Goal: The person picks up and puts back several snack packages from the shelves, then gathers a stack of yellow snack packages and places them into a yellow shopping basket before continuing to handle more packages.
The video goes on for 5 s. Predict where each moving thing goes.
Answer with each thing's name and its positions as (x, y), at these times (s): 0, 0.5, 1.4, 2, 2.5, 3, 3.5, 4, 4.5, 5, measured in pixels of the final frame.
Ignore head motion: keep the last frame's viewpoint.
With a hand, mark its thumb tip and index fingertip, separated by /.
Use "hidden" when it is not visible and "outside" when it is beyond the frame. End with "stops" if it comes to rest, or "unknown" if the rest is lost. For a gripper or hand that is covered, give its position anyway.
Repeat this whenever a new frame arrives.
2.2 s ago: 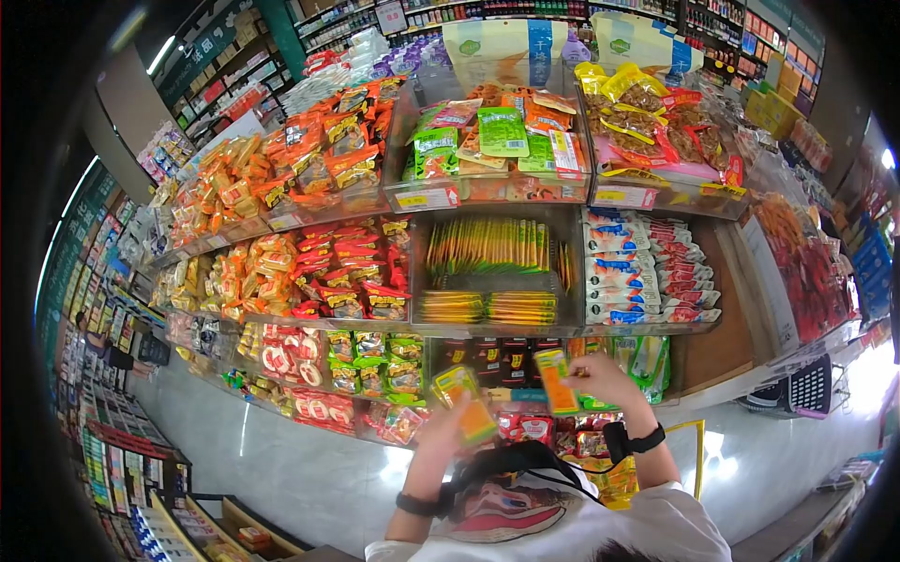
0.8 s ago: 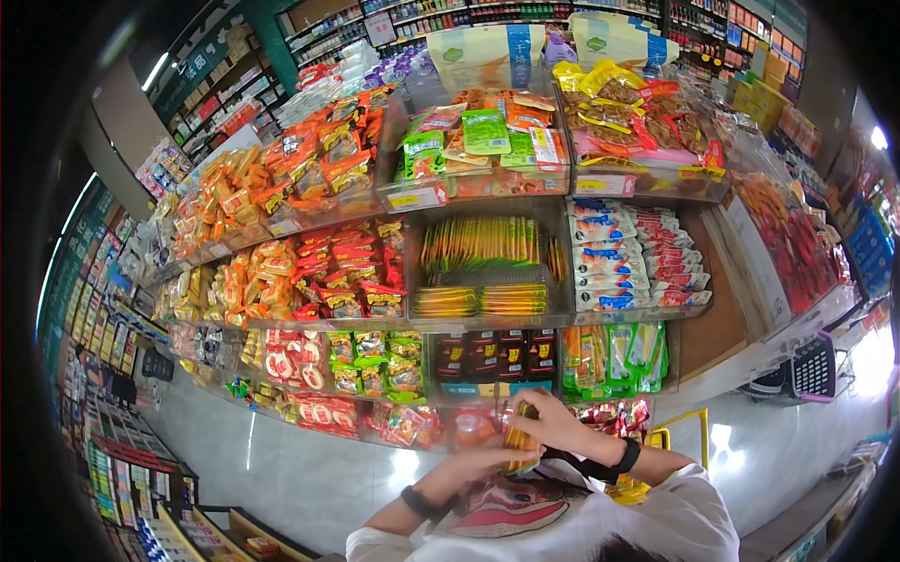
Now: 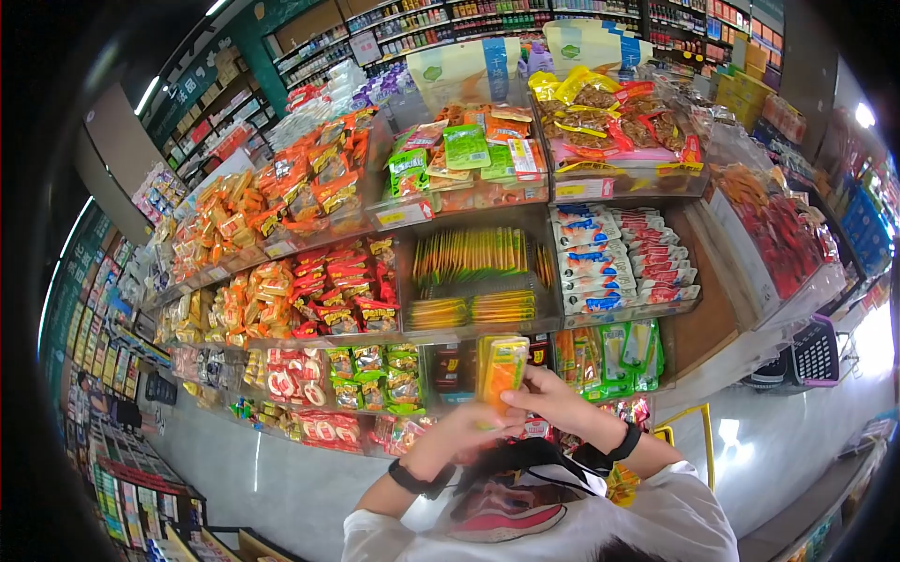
stack of yellow-orange snack packets: (502, 371) (556, 348) (668, 345) (555, 286) (521, 250) (507, 248) (504, 247) (510, 248) (509, 252) (502, 249)
left hand: (498, 421)/(517, 406) (548, 388)/(553, 393) (521, 269)/(530, 264) (484, 260)/(499, 256) (491, 266)/(498, 257) (482, 258)/(491, 230) (493, 274)/(497, 229) (497, 270)/(508, 224) (513, 275)/(513, 227) (480, 263)/(507, 231)
right hand: (505, 397)/(493, 379) (547, 369)/(538, 353) (654, 347)/(661, 336) (549, 291)/(571, 270) (515, 247)/(532, 231) (499, 248)/(515, 237) (508, 274)/(510, 234) (515, 272)/(513, 227) (511, 267)/(516, 241) (504, 246)/(502, 238)

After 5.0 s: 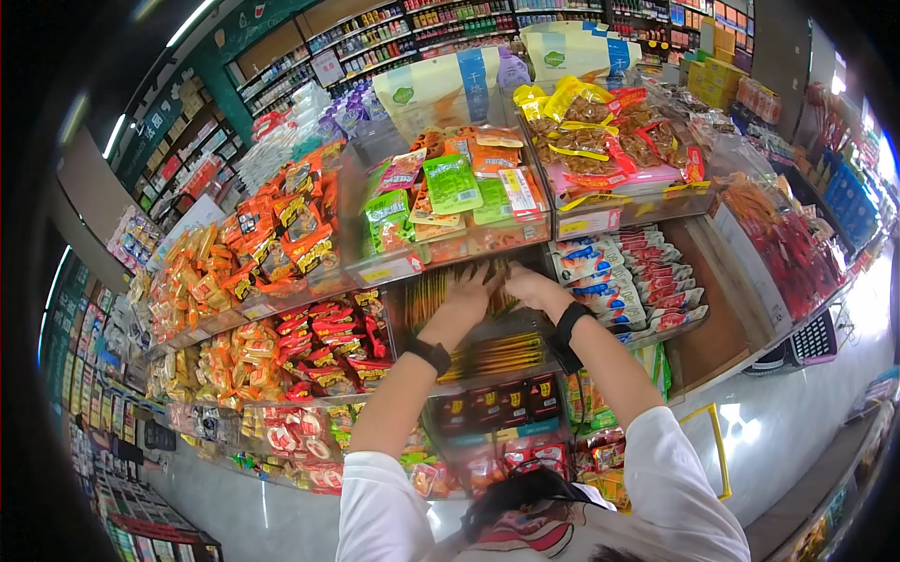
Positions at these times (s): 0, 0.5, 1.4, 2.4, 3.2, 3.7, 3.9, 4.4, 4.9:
stack of yellow-orange snack packets: (499, 288) (484, 288) (471, 287) (480, 285) (488, 291) (488, 291) (495, 295) (491, 294) hidden
left hand: (477, 307)/(502, 269) (464, 321)/(471, 265) (428, 335)/(412, 281) (473, 325)/(465, 271) (485, 322)/(477, 266) (483, 317)/(476, 263) (498, 323)/(493, 268) (489, 316)/(488, 272) (502, 304)/(489, 274)
right hand: (500, 285)/(497, 275) (488, 286)/(491, 285) (476, 292)/(485, 274) (478, 303)/(485, 260) (498, 317)/(494, 260) (499, 316)/(494, 261) (506, 313)/(496, 267) (501, 312)/(495, 285) (582, 374)/(573, 363)

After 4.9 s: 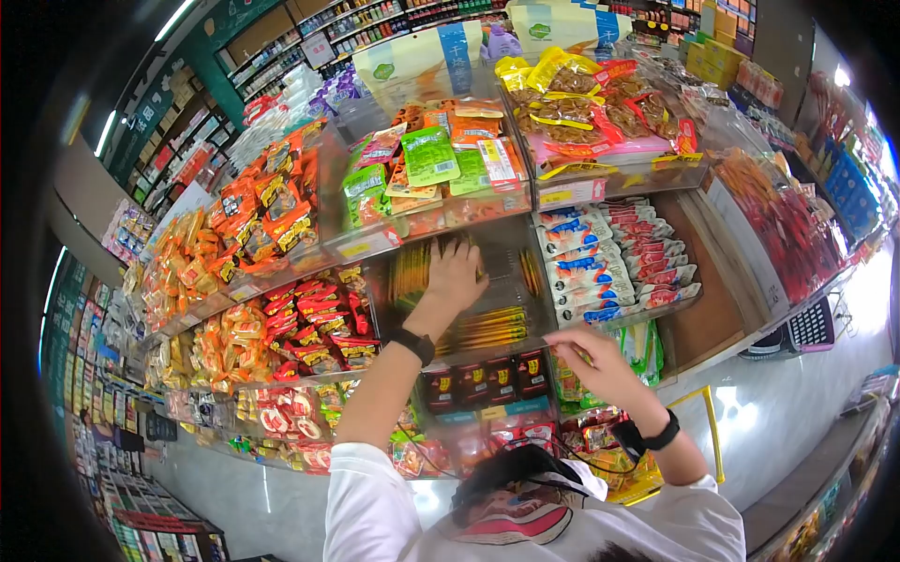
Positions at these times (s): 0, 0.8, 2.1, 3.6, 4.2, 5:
stack of yellow-orange snack packets: hidden hidden hidden (594, 364) (603, 375) (398, 547)
left hand: (485, 278)/(472, 247) (481, 294)/(482, 246) (505, 278)/(490, 247) (514, 298)/(512, 260) (441, 450)/(434, 439) (393, 544)/(392, 527)
right hand: (563, 350)/(553, 338) (618, 400)/(616, 392) (601, 410)/(598, 400) (593, 381)/(602, 374) (613, 390)/(616, 385) (425, 560)/(425, 551)

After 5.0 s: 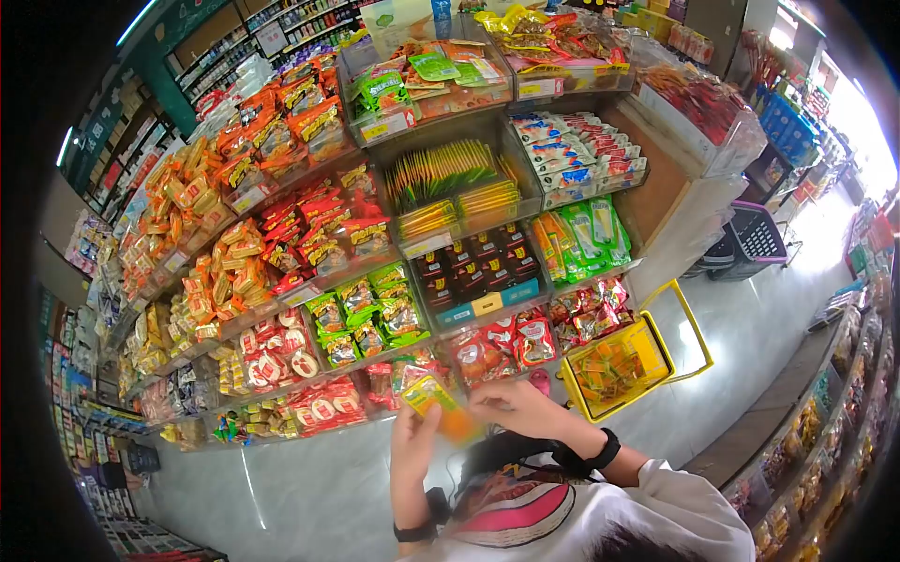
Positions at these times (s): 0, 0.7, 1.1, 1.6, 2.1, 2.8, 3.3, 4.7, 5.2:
stack of yellow-orange snack packets: (442, 409) (395, 410) (434, 348) (493, 298) (550, 296) (515, 311) (528, 304) (478, 348) (401, 365)
yellow-orange snack packet: hidden hidden (555, 237) (576, 238) (548, 289) hidden hidden hidden hidden
yellow-orange snack packet: hidden hidden hidden hidden hidden (554, 240) (556, 237) (483, 344) hidden
left hand: (436, 410)/(429, 391) (378, 399)/(380, 395) (420, 336)/(416, 336) (482, 294)/(482, 292) (554, 299)/(537, 285) (519, 311)/(505, 295) (531, 304)/(521, 290) (481, 337)/(472, 317) (401, 359)/(399, 345)
right hand: (478, 409)/(475, 402) (574, 270)/(573, 271) (551, 251)/(554, 250) (584, 216)/(583, 218) (543, 260)/(545, 256) (570, 263)/(550, 247) (564, 267)/(553, 256) (499, 349)/(497, 331) (563, 287)/(558, 279)

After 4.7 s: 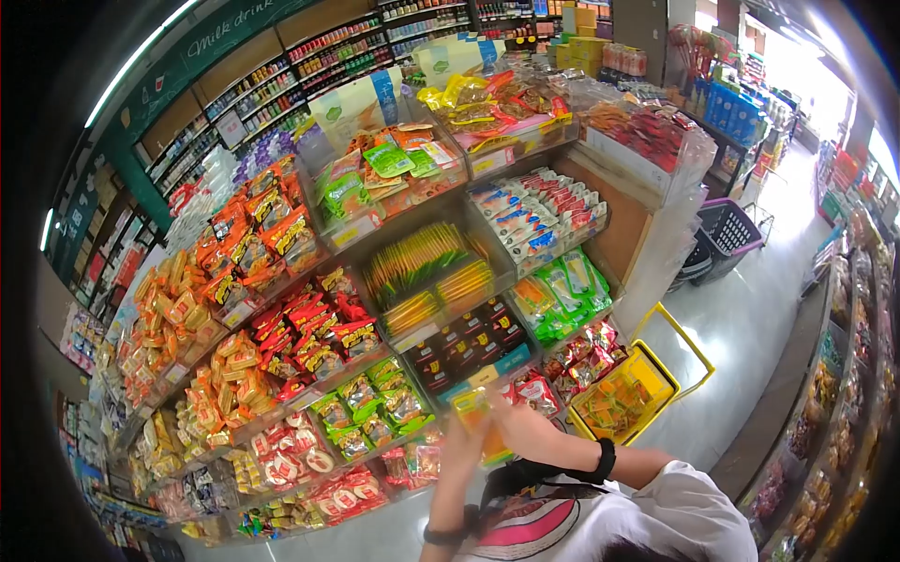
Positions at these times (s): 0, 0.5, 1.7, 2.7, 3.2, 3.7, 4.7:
stack of yellow-orange snack packets: (482, 427) (414, 454) (419, 428) (498, 407) (473, 409) (437, 410) (483, 443)
yellow-orange snack packet: hidden hidden (536, 295) (489, 389) hidden hidden hidden
yellow-orange snack packet: hidden hidden hidden hidden hidden (539, 295) (513, 434)
left hand: (483, 417)/(471, 400) (414, 450)/(408, 437) (413, 419)/(409, 411) (512, 417)/(494, 384) (491, 418)/(477, 385) (454, 419)/(439, 403) (478, 439)/(485, 423)
right hand: (502, 424)/(497, 408) (550, 352)/(544, 345) (541, 300)/(546, 292) (491, 387)/(483, 374) (517, 333)/(518, 331) (543, 300)/(555, 285) (516, 401)/(515, 407)

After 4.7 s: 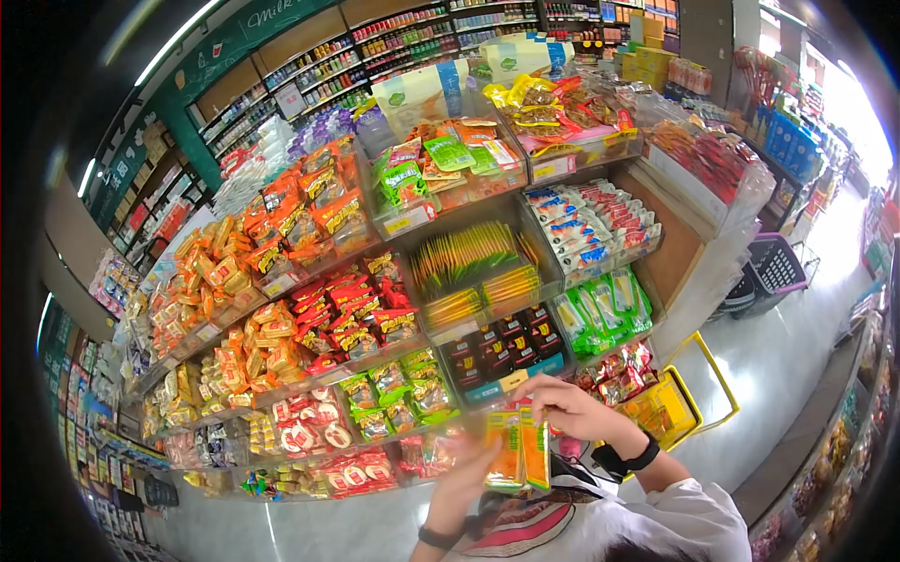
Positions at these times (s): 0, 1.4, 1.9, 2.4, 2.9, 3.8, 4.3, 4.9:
stack of yellow-orange snack packets: (503, 448) (481, 452) (496, 456) (592, 384) (661, 327) (606, 264) (514, 239) (484, 235)
left hand: (500, 444)/(508, 429) (465, 452)/(470, 434) (490, 432)/(482, 423) (524, 353)/(515, 335) (527, 245)/(525, 240) (503, 245)/(494, 235) (495, 247)/(489, 235) (494, 246)/(471, 219)
right hand: (543, 415)/(542, 420) (478, 457)/(480, 423) (487, 480)/(495, 436) (588, 388)/(603, 355) (659, 323)/(669, 310) (605, 263)/(611, 240) (505, 234)/(519, 224) (486, 222)/(495, 219)

